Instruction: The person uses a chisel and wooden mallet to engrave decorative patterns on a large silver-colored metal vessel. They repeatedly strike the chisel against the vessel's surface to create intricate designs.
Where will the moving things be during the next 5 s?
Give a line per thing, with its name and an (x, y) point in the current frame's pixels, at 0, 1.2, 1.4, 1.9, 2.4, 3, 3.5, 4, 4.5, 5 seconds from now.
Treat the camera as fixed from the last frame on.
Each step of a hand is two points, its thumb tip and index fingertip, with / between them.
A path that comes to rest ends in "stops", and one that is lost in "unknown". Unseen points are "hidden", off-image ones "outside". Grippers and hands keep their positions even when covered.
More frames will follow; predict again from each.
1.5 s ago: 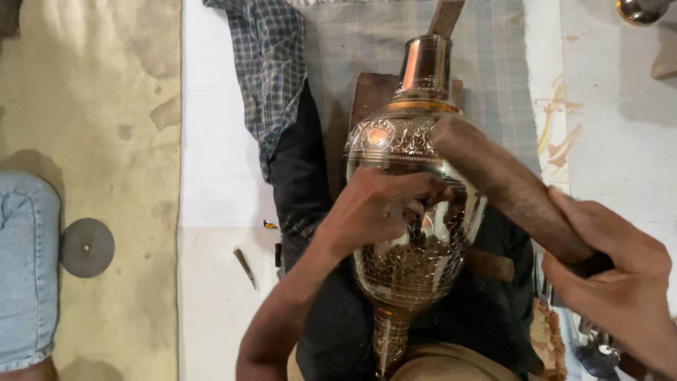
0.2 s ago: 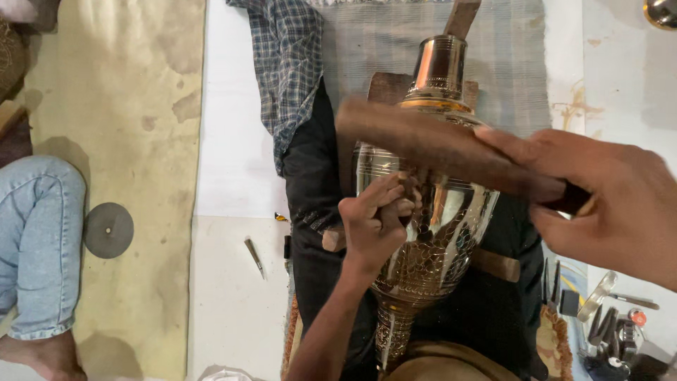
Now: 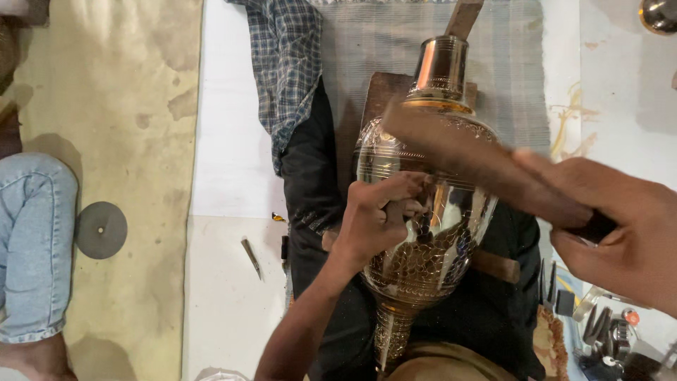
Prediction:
wooden mallet stick: (499, 173) (539, 269) (526, 252) (510, 218) (462, 149) (423, 165) (457, 180) (518, 224) (538, 296) (506, 215)
small metal engraving chisel: (421, 186) (443, 198) (445, 202) (419, 200) (394, 199) (382, 206) (404, 204) (443, 218) (459, 216) (416, 195)
left hand: (404, 198)/(424, 178) (418, 207)/(443, 187) (411, 213)/(445, 185) (412, 214)/(436, 193) (388, 203)/(395, 189) (383, 216)/(382, 196) (393, 208)/(402, 195) (420, 224)/(453, 204) (432, 212)/(465, 202) (403, 205)/(411, 183)
right hand: (553, 231)/(528, 155) (512, 323)/(553, 276) (511, 310)/(547, 260) (560, 269)/(554, 203) (547, 208)/(478, 138) (473, 198)/(371, 130) (552, 217)/(483, 159) (567, 294)/(556, 217) (532, 332)/(563, 302) (510, 278)/(538, 217)

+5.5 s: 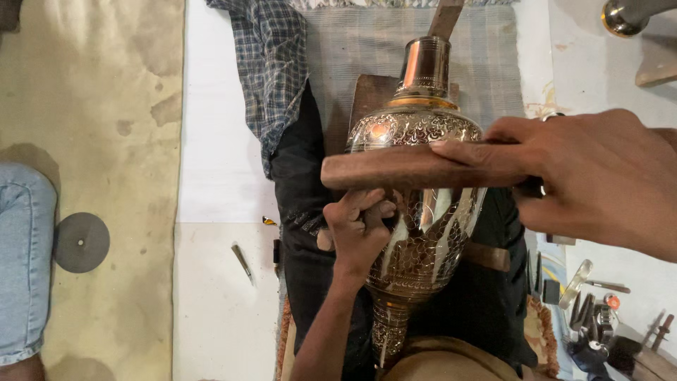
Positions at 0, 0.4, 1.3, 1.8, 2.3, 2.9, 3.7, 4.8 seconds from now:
wooden mallet stick: (465, 167) (437, 155) (432, 173) (471, 191) (520, 258) (486, 217) (389, 151) (386, 166)
small metal engraving chisel: (383, 197) (379, 202) (381, 210) (412, 209) (445, 230) (378, 203) (382, 202) (376, 210)
left hand: (377, 196)/(386, 180) (377, 208)/(377, 191) (376, 211)/(386, 198) (391, 214)/(415, 199) (412, 238)/(456, 220) (381, 206)/(384, 193) (373, 212)/(378, 191) (374, 216)/(373, 200)
right hand: (529, 192)/(446, 137) (505, 180)/(418, 144) (491, 188)/(391, 154) (539, 237)/(498, 173) (535, 302)/(561, 265) (486, 274)/(509, 223) (499, 172)/(405, 134) (470, 182)/(376, 149)

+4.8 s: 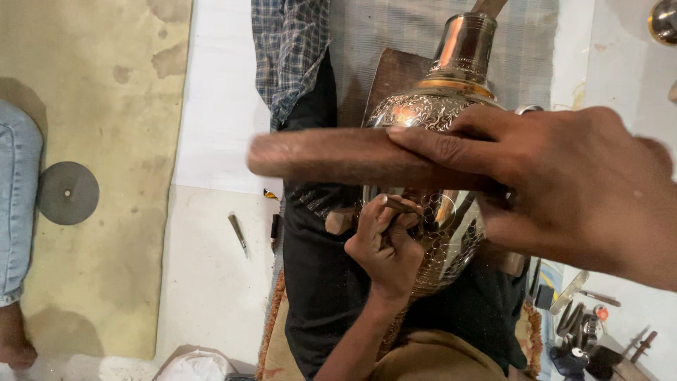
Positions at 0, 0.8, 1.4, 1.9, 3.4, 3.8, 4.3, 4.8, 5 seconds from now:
wooden mallet stick: (423, 161) (539, 164) (516, 276) (462, 196) (519, 277) (509, 279) (524, 317) (526, 274) (511, 244)
small metal engraving chisel: (400, 205) (447, 198) (471, 205) (399, 205) (461, 207) (473, 242) (474, 260) (453, 224) (410, 210)
left hand: (396, 211)/(399, 194) (418, 212)/(446, 193) (442, 210)/(476, 192) (399, 213)/(397, 193) (416, 206)/(466, 191) (421, 219)/(484, 229) (436, 230)/(490, 250) (411, 218)/(449, 212) (401, 209)/(413, 193)
right hand: (514, 194)/(416, 141) (560, 233)/(572, 152) (506, 319)/(535, 283) (504, 255)/(508, 189) (495, 334)/(516, 299) (490, 332)/(527, 291) (499, 334)/(534, 317) (521, 316)/(544, 280) (522, 297)/(555, 251)

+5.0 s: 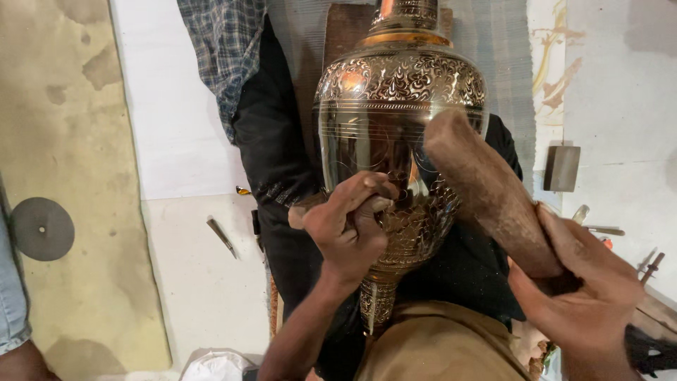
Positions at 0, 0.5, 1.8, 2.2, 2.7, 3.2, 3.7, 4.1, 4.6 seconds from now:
wooden mallet stick: (499, 203) (414, 177) (531, 242) (582, 304) (515, 236) (499, 243) (529, 262) (498, 211) (457, 167)
small metal engraving chisel: (381, 188) (359, 212) (452, 222) (448, 239) (457, 194) (466, 218) (461, 222) (422, 201) (382, 195)
left hand: (373, 188)/(379, 171) (361, 206)/(347, 177) (387, 206)/(448, 211) (405, 215)/(463, 224) (416, 198)/(466, 177) (421, 195)/(479, 204) (406, 195)/(466, 203) (388, 203)/(436, 185) (378, 196)/(371, 175)
right hand: (518, 258)/(547, 205) (495, 241)/(424, 156) (509, 271)/(537, 251) (493, 280)/(527, 258) (481, 282)/(516, 240) (478, 290)/(514, 251) (502, 287)/(528, 264) (545, 254)/(565, 209) (535, 226)/(502, 151)

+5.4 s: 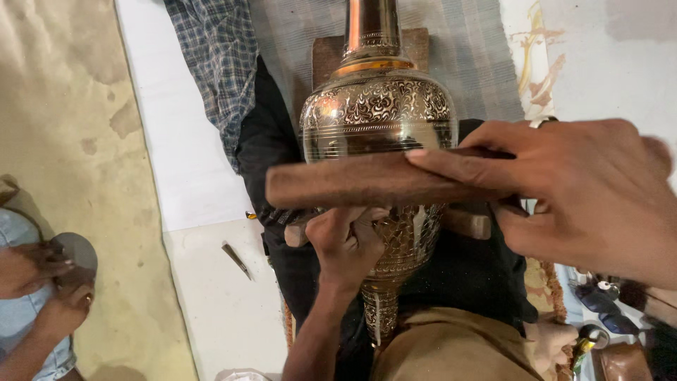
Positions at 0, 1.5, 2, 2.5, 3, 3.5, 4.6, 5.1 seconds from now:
wooden mallet stick: (423, 178) (502, 234) (542, 246) (474, 183) (416, 171) (425, 177) (458, 207) (483, 224)
small metal engraving chisel: hidden (430, 207) (430, 218) (403, 187) (356, 205) hidden (388, 211) (418, 191)
left hand: (359, 208)/(373, 198) (376, 204)/(438, 191) (376, 204)/(436, 203) (367, 216)/(390, 188) (350, 210)/(338, 189) (352, 218)/(344, 202) (366, 217)/(391, 203) (369, 198)/(423, 176)
right hand: (485, 210)/(420, 157) (486, 282)/(521, 234) (498, 273)/(518, 250) (521, 238)/(509, 173) (503, 204)/(438, 144) (494, 205)/(370, 160) (511, 255)/(503, 195) (480, 284)/(504, 228)

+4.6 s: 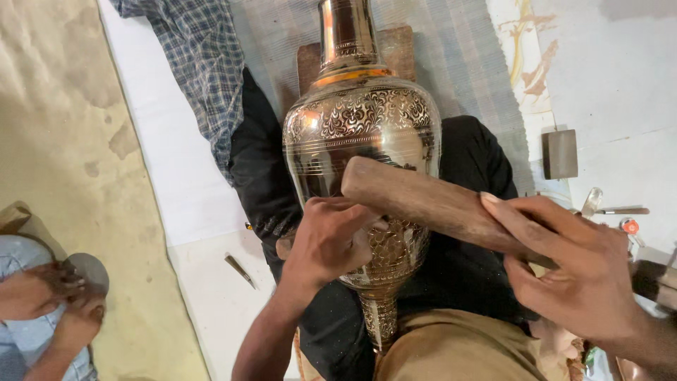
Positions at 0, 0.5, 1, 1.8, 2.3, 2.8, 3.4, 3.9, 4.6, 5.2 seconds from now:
wooden mallet stick: (450, 210) (480, 222) (474, 234) (392, 167) (393, 181) (404, 180) (417, 172) (437, 175) (528, 192) (433, 157)
small metal engraving chisel: (378, 220) (405, 199) (403, 214) (352, 207) hidden hidden hidden (351, 190) (402, 195) (367, 185)
left hand: (356, 228)/(379, 213) (357, 209)/(408, 184) (357, 212)/(420, 201) (339, 221)/(331, 189) (341, 222)/(321, 203) (339, 220)/(329, 211) (351, 215)/(370, 188) (356, 193)/(359, 178) (366, 196)/(410, 187) (340, 201)/(365, 173)
right hand: (508, 256)/(494, 195) (482, 284)/(502, 225) (497, 272)/(529, 237) (500, 192)/(406, 143) (473, 196)/(364, 159) (457, 201)/(325, 172) (478, 202)/(401, 128) (481, 226)/(455, 149) (499, 256)/(525, 205) (481, 209)/(461, 143)

